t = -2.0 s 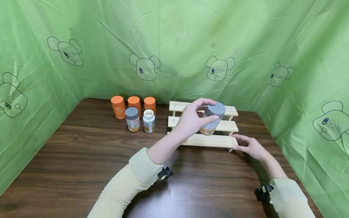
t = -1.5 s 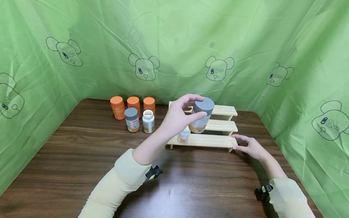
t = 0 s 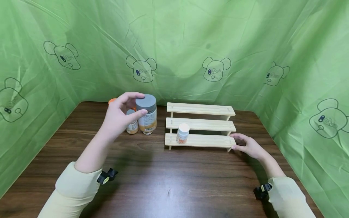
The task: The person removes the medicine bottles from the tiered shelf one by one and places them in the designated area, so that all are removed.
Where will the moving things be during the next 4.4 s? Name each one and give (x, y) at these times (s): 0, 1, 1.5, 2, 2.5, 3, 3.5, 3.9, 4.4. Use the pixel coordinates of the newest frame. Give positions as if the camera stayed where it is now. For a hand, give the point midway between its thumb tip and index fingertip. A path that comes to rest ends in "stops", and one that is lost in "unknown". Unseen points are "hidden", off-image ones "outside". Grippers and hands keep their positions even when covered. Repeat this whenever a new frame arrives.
gray-lidded medicine bottle with orange and white label: (147, 114) (115, 108) (110, 111) (111, 115) (112, 120) stops
left hand: (143, 103) (109, 99) (104, 103) (105, 108) (107, 112) (108, 115) (109, 114) (108, 109) (113, 105)

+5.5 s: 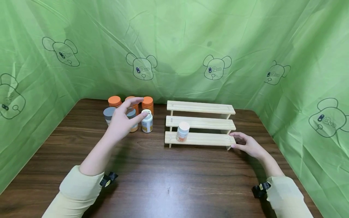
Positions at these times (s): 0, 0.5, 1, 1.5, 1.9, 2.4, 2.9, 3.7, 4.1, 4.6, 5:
small white medicine bottle with orange label: (183, 132) (183, 132) (183, 132) (183, 132) (183, 132) (183, 132) (183, 132) (178, 133) (173, 134) (163, 133) (155, 133)
left hand: (144, 106) (162, 112) (174, 119) (182, 124) (184, 126) (183, 127) (183, 127) (178, 128) (173, 128) (163, 127) (153, 129)

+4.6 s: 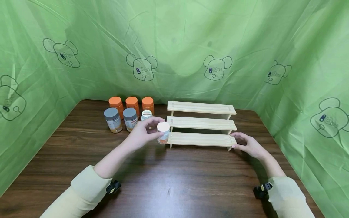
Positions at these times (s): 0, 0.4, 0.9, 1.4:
small white medicine bottle with orange label: (163, 133) (155, 134) (147, 135) (146, 137)
left hand: (163, 128) (154, 129) (146, 130) (145, 132)

